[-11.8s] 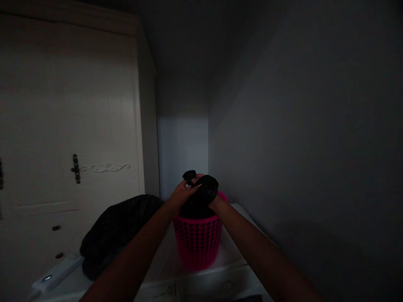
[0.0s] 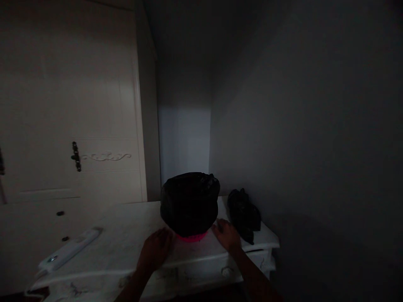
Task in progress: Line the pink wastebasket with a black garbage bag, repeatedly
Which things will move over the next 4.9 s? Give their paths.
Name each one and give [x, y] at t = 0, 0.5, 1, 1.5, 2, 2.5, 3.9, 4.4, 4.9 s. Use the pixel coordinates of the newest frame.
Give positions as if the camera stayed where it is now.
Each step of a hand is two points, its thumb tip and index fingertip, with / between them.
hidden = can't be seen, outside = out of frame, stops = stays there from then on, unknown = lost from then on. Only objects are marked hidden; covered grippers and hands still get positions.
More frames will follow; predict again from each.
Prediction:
left hand: [168, 236]/[171, 234] [169, 235]/[171, 234] [169, 234]/[170, 233] [169, 234]/[171, 235] [168, 235]/[170, 233] [169, 234]/[170, 236] [169, 234]/[170, 236] [168, 235]/[170, 235] [166, 189]/[168, 191]
right hand: [213, 224]/[215, 224] [215, 224]/[216, 224] [215, 224]/[216, 226] [215, 224]/[216, 224] [216, 224]/[216, 224] [215, 224]/[216, 226] [215, 224]/[216, 225] [218, 222]/[215, 222] [214, 182]/[214, 183]

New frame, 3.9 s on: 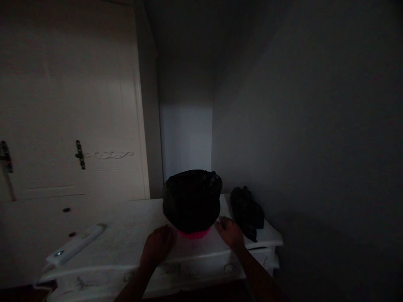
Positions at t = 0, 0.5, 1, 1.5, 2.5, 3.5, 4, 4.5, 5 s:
black garbage bag with trash: [247, 212] [247, 212] [247, 212] [247, 212] [247, 212] [247, 212] [247, 212] [251, 196] [214, 147]
empty black garbage bag: [192, 201] [192, 201] [192, 201] [191, 194] [190, 185] [136, 152] [98, 183] [146, 211] [130, 200]
left hand: [171, 231]/[173, 233] [170, 232]/[173, 232] [168, 186]/[170, 188] [168, 180]/[167, 185] [173, 187]/[175, 186] [94, 187]/[90, 175] [112, 211]/[116, 206] [136, 209]/[132, 204] [196, 165]/[195, 154]
right hand: [218, 221]/[218, 222] [221, 219]/[217, 219] [216, 180]/[216, 181] [211, 159]/[208, 160] [176, 137]/[177, 139] [180, 94]/[179, 99] [235, 186]/[240, 182] [250, 178]/[245, 175] [229, 144]/[225, 140]

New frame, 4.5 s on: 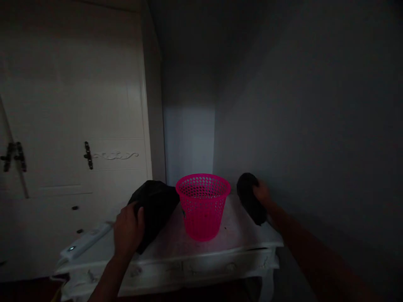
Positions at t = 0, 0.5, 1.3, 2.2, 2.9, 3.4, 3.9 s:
black garbage bag with trash: [251, 198] [219, 156] [203, 187] [205, 188] [205, 187] [198, 180] [194, 202]
empty black garbage bag: [153, 210] [145, 200] stops
left hand: [143, 208]/[139, 203] [200, 167]/[199, 156] [189, 181]/[195, 180] [203, 179]/[201, 180] [203, 175]/[202, 177] [175, 168]/[173, 167] [162, 198]/[162, 197]
right hand: [252, 180]/[247, 177] [232, 147]/[228, 143] [211, 183]/[212, 180] [214, 179]/[211, 182] [218, 178]/[213, 176] [225, 173]/[219, 165] [243, 202]/[237, 201]

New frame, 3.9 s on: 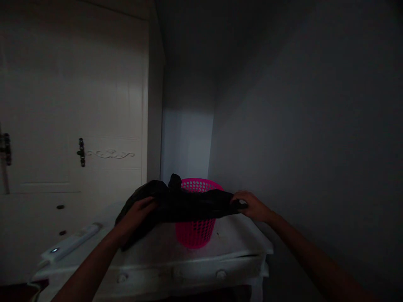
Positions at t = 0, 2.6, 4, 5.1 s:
black garbage bag with trash: [190, 205] [194, 210] [197, 217] [197, 217]
left hand: [156, 201]/[157, 200] [173, 199]/[173, 201] [170, 225]/[172, 217] [171, 224]/[172, 218]

